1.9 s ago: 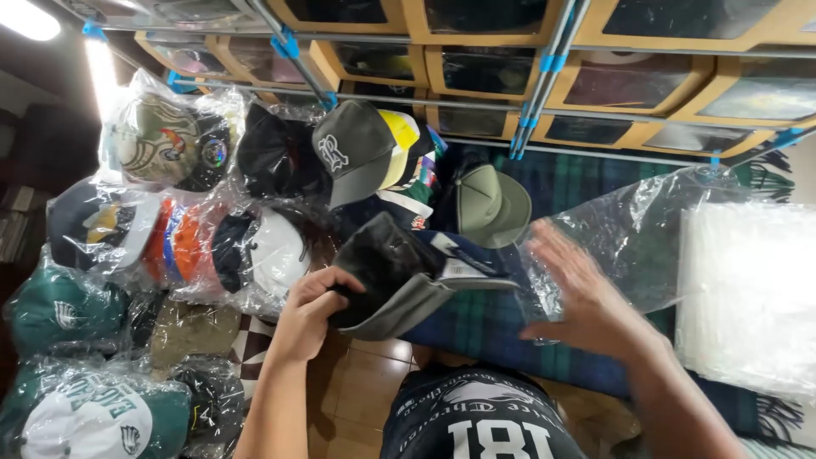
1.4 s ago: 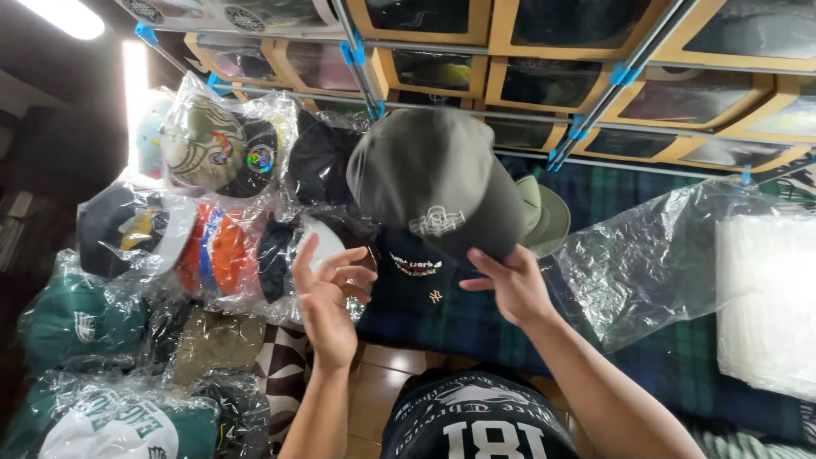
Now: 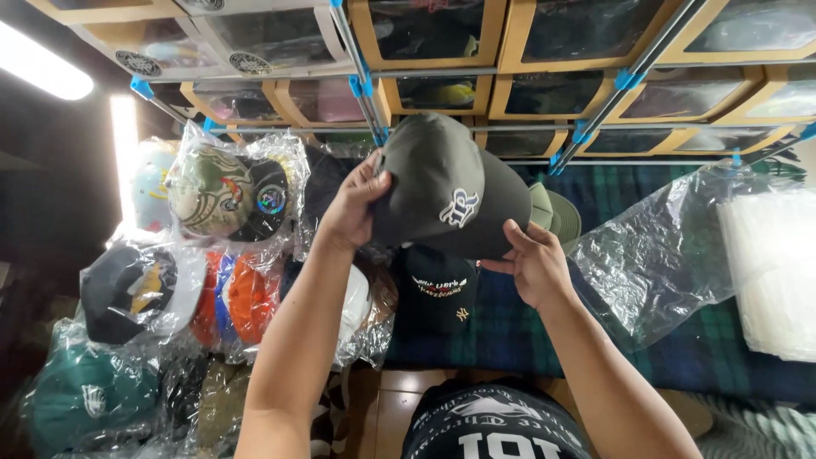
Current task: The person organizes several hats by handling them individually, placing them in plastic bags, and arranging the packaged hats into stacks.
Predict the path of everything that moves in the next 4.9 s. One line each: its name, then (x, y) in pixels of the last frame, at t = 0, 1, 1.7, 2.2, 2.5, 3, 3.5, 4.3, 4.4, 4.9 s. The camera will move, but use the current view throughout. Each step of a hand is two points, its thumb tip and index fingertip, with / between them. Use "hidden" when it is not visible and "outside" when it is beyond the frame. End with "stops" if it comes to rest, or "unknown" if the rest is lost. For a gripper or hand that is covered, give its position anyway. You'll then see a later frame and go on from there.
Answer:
dark gray cap with white R logo: (444, 186) (418, 181) stops
empty clear plastic bag: (657, 255) (657, 255) (649, 265) (594, 291) (565, 285) (585, 305) (593, 314) (574, 320) (570, 322) (596, 322)
left hand: (393, 172)/(402, 148) (430, 237)/(428, 190) (582, 296)/(560, 274) (520, 293)/(514, 280) (537, 330)/(486, 335) (509, 346)/(510, 362) (682, 372)/(688, 341) (667, 390)/(677, 334) (665, 401)/(674, 338) (574, 267)/(562, 254)
right hand: (511, 223)/(503, 230) (570, 292)/(566, 282) (700, 310)/(700, 301) (714, 261)/(716, 263) (706, 304)/(705, 313) (710, 362)/(713, 375) (720, 268)/(712, 281) (693, 263)/(689, 266) (685, 263)/(683, 268) (705, 262)/(697, 267)

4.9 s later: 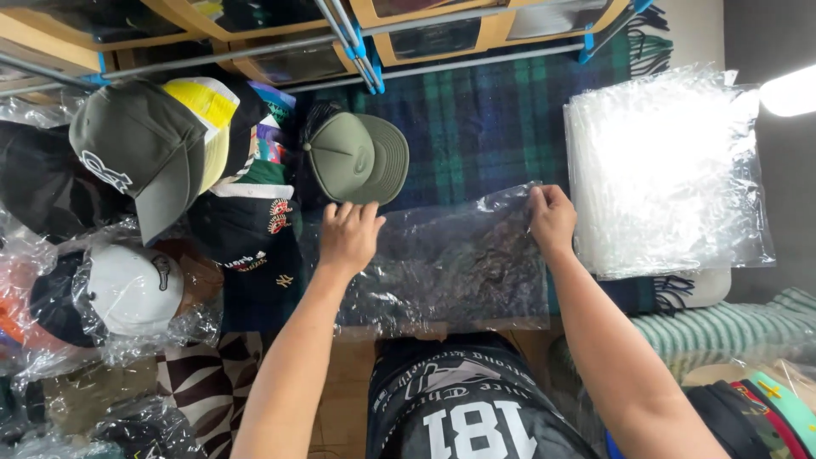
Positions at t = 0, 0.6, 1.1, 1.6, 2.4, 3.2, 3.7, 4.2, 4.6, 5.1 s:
empty clear plastic bag: (433, 265) (427, 269) (428, 269) (505, 279) (495, 258) (479, 232) (477, 251) (478, 249) (462, 231) (459, 241)
left hand: (386, 220)/(375, 205) (413, 281)/(391, 226) (420, 357)/(420, 298) (385, 300)/(413, 293) (361, 178)/(315, 178) (393, 246)/(400, 223) (400, 299)/(425, 269) (410, 292)/(406, 286) (395, 269)/(395, 263) (398, 259)/(393, 267)
right hand: (537, 189)/(533, 193) (478, 234)/(501, 192) (498, 215)/(538, 176) (653, 249)/(664, 231) (580, 337)/(603, 336) (541, 331)/(546, 334) (545, 294)/(536, 277) (544, 303)/(534, 286) (519, 274)/(523, 277) (523, 273)/(531, 278)

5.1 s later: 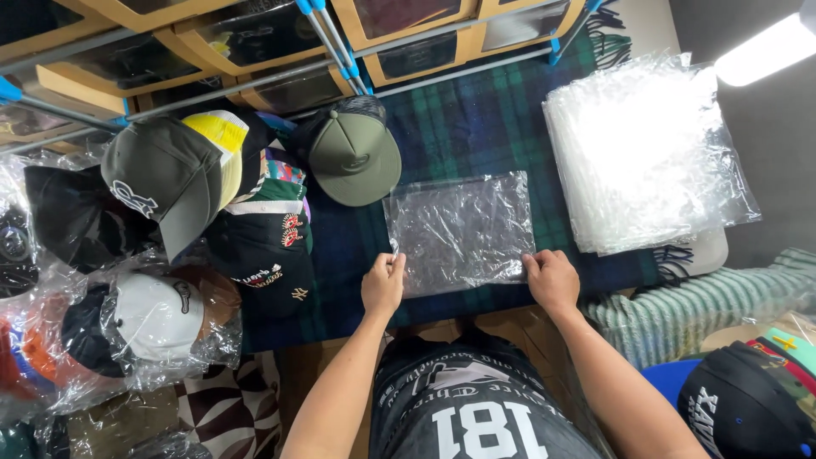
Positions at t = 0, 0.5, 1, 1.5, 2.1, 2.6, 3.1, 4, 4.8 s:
empty clear plastic bag: (459, 233) (463, 230) (462, 227) (463, 234) (465, 233) (467, 234) (465, 235) (528, 181) (646, 165)
left hand: (403, 255)/(399, 266) (401, 245)/(403, 247) (445, 265)/(429, 220) (440, 284)/(429, 219) (454, 275)/(458, 205) (457, 273)/(458, 205) (456, 273)/(457, 206) (447, 208)/(416, 181) (628, 175)/(555, 136)
right hand: (525, 259)/(533, 263) (529, 257)/(537, 264) (496, 243)/(513, 210) (471, 253)/(482, 211) (453, 247)/(463, 192) (456, 249)/(464, 195) (467, 264)/(489, 213) (600, 224)/(613, 223) (706, 145)/(747, 134)

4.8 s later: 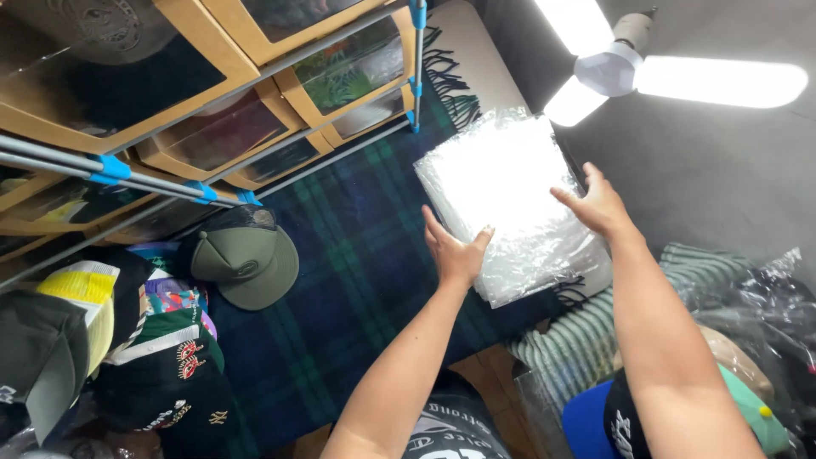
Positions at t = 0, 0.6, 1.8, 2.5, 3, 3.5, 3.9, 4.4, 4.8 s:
empty clear plastic bag: (516, 210) (482, 204) (476, 193) (476, 193) (476, 193) (476, 193) (476, 193) hidden hidden
stack of clear plastic bags: (510, 204) (478, 196) (477, 192) (477, 192) (477, 192) (477, 192) (477, 192) hidden hidden
left hand: (493, 233)/(424, 208) (442, 200)/(414, 214) (467, 219)/(429, 167) (368, 378)/(330, 347) (367, 395)/(331, 358) (329, 438)/(298, 391) (292, 452)/(277, 425) outside outside
right hand: (552, 189)/(587, 168) (497, 177)/(534, 155) (464, 210)/(487, 162) (406, 244)/(417, 185) (386, 347)/(366, 308) (405, 361)/(395, 310) (336, 396)/(327, 363) outside outside

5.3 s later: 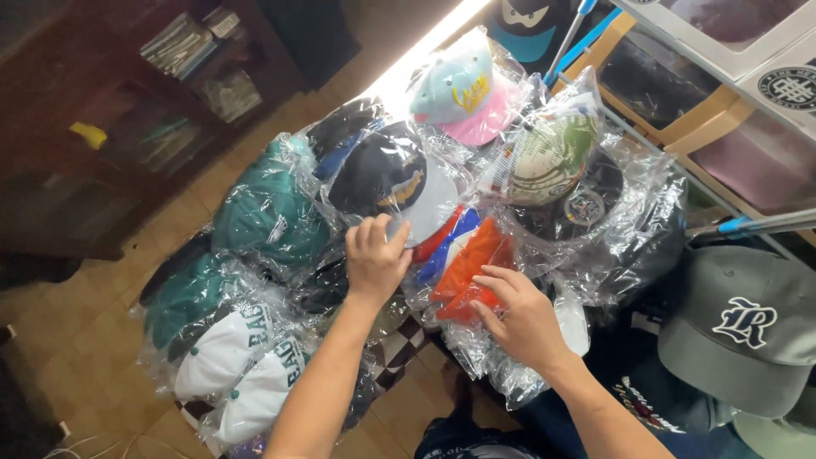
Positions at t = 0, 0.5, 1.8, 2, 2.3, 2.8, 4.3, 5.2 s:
bagged black cap with gray brim: (393, 182) (311, 138) (373, 196) (373, 196) (373, 196) (373, 196) (373, 196) (400, 209)
bagged khaki cap: (366, 314) (366, 314) (366, 314) (366, 314) (375, 318) (374, 333) (355, 313) (355, 313)
left hand: (406, 248)/(406, 226) (298, 191)/(297, 182) (344, 294)/(333, 278) (351, 298)/(336, 279) (365, 325)/(357, 307) (376, 337)/(378, 324) (329, 310)/(319, 297) (408, 234)/(359, 175)

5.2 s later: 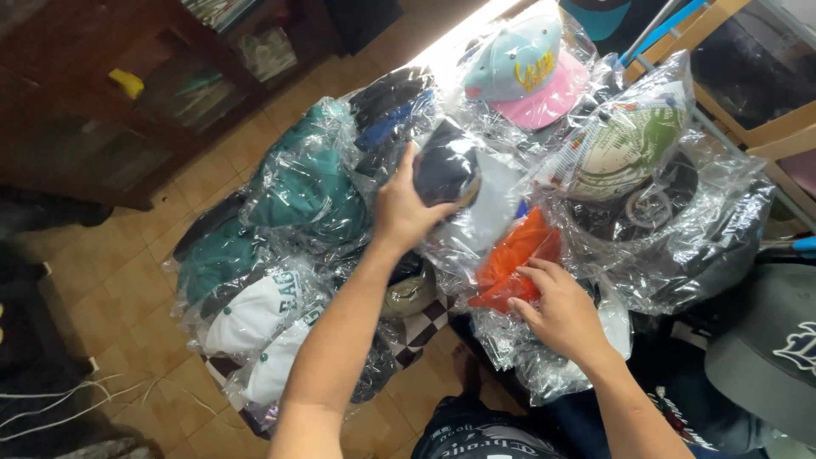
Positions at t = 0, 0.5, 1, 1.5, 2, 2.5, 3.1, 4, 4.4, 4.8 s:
bagged black cap with gray brim: (462, 185) (339, 229) (322, 226) stops
bagged gray and black cap: hidden (427, 160) (427, 160) (430, 154) (431, 159) (437, 156) (465, 172) (458, 168) stops
bagged blue cap: (389, 125) (389, 125) (389, 125) (389, 125) (389, 125) (389, 125) (389, 125) (430, 133) (444, 146) (428, 122)
left hand: (458, 212)/(412, 145) (324, 255)/(288, 187) (474, 237)/(458, 198) (464, 202)/(422, 168) (501, 243)/(493, 237) (425, 192)/(421, 174) (460, 213)/(454, 169) (430, 154)/(414, 134) (448, 192)/(433, 165) (414, 130)/(384, 86)
right hand: (514, 301)/(518, 270) (516, 304)/(517, 272) (521, 304)/(522, 279) (498, 306)/(492, 264) (494, 287)/(489, 237) (488, 282)/(486, 234) stops

